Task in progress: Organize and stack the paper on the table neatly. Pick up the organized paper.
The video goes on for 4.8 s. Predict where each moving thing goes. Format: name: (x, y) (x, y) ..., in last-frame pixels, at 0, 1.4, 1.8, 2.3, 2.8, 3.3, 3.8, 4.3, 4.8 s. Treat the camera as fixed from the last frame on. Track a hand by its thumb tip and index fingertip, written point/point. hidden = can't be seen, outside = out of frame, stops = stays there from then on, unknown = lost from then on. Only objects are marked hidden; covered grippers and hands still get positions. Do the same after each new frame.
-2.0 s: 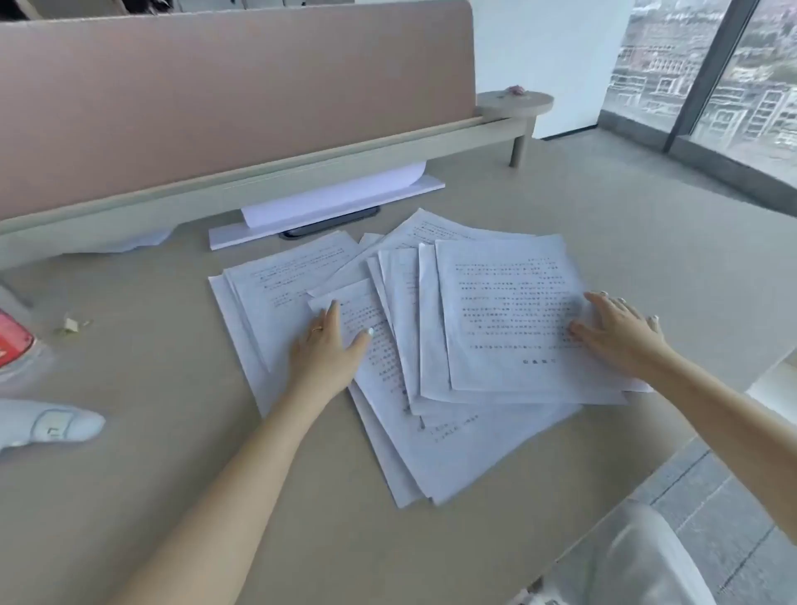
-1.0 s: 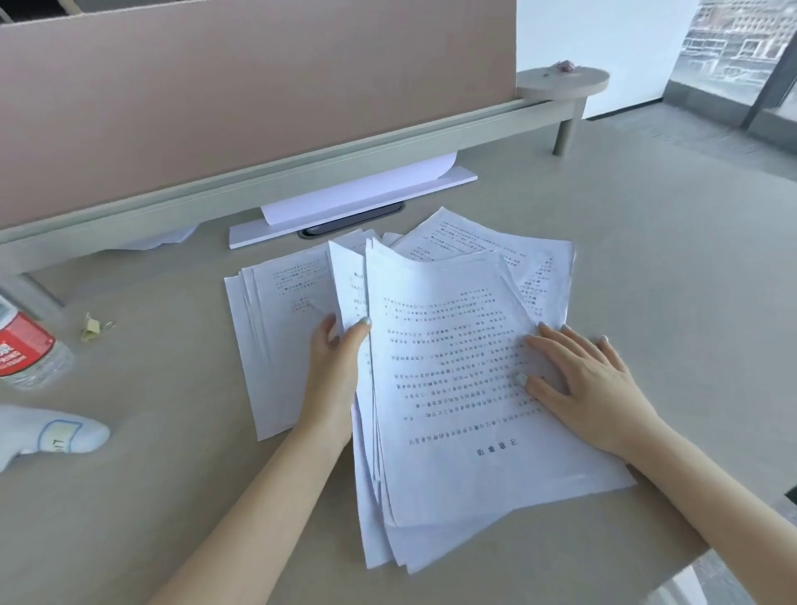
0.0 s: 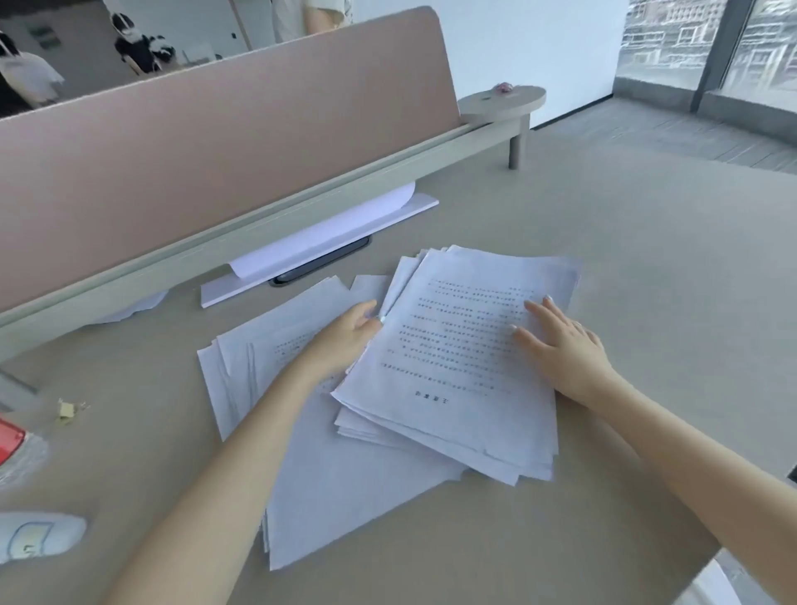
stack of printed white paper: (451, 362) (434, 381) (430, 383) (428, 386) (458, 331) (568, 48) (558, 68) (543, 138) (543, 120)
left hand: (381, 318)/(381, 303) (342, 331)/(330, 350) (349, 328)/(327, 323) (364, 325)/(360, 331) (393, 315)/(387, 315) (459, 95)/(441, 72) (434, 9)/(421, 7) (406, 46)/(419, 51) (394, 71)/(413, 93)
right hand: (511, 326)/(522, 298) (477, 339)/(480, 310) (477, 339)/(480, 311) (473, 347)/(474, 315) (532, 276)/(568, 270) (664, 24)/(655, 15) (644, 65)/(639, 57) (651, 58)/(639, 60) (652, 38)/(633, 46)

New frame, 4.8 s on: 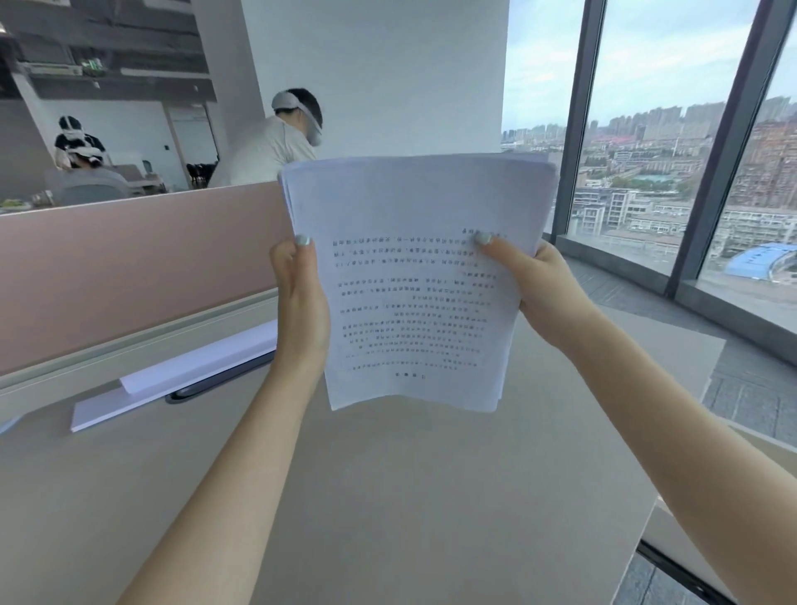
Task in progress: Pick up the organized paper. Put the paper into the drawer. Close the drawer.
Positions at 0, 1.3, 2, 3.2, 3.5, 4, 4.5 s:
stack of printed white paper: (415, 281) (433, 358) outside outside outside (780, 516) (780, 516)
left hand: (304, 239)/(319, 255) (347, 357)/(364, 340) (680, 411)/(691, 410) outside/(770, 592) outside/(768, 591) outside/(756, 596) (783, 550)/(777, 485)
right hand: (476, 239)/(467, 241) (476, 382)/(465, 382) outside outside outside outside outside

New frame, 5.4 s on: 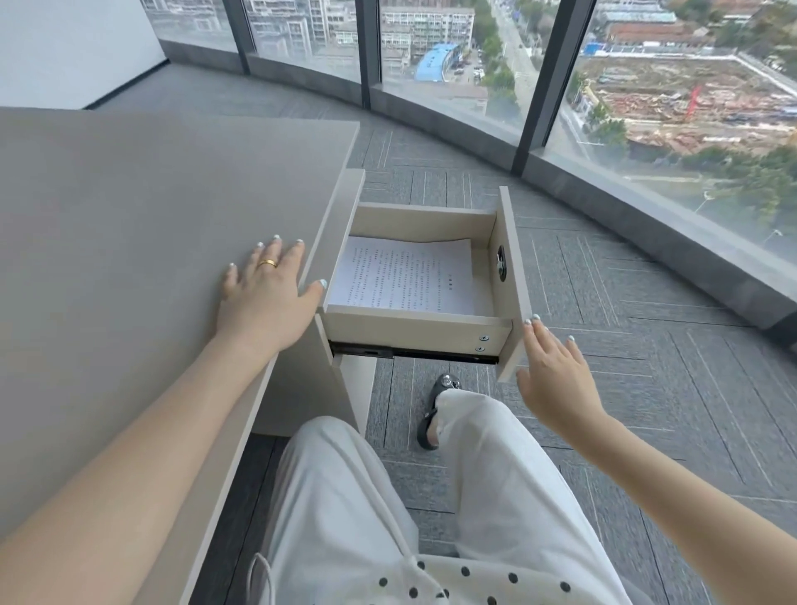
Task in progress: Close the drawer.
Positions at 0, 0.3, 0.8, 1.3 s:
beige desk drawer: (423, 281) (403, 280) (369, 275) (352, 273)
left hand: (318, 277)/(295, 236) (315, 279)/(296, 235) (290, 263)/(301, 240) (279, 266)/(297, 239)
right hand: (524, 367)/(529, 318) (480, 359)/(472, 310) (391, 352)/(371, 301) (359, 345)/(324, 299)

